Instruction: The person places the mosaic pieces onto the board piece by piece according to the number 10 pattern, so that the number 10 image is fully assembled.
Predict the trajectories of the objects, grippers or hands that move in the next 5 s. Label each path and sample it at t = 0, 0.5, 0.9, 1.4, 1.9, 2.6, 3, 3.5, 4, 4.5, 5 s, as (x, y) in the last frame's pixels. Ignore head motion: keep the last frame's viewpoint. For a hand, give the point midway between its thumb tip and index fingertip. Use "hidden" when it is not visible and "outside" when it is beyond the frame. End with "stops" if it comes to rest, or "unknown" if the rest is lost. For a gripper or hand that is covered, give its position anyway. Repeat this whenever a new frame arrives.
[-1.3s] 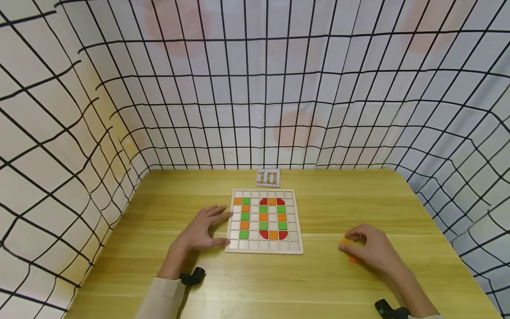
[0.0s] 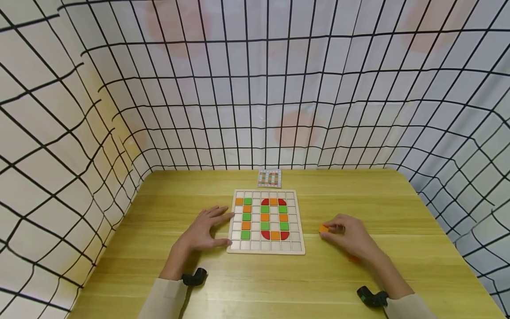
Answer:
orange square mosaic tile: (324, 229) (295, 225) (270, 226) (247, 230) (236, 234) stops
right hand: (324, 231) (296, 226) (271, 227) (248, 232) (238, 234) (239, 234) (251, 231) (277, 229) (311, 230) (341, 238) (357, 251)

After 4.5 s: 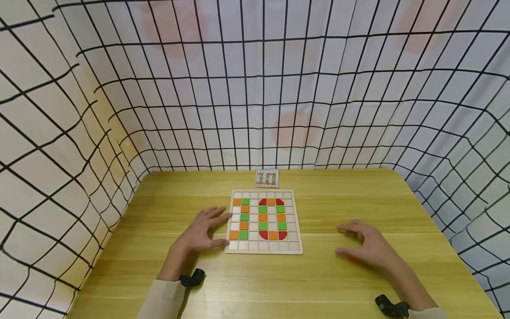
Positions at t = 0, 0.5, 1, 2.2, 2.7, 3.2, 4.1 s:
orange square mosaic tile: (352, 259) (352, 259) (351, 254) (321, 227) (293, 226) (266, 229) (253, 235)
right hand: (338, 237) (353, 250) (356, 253) (326, 229) (299, 227) (272, 230) (258, 236)

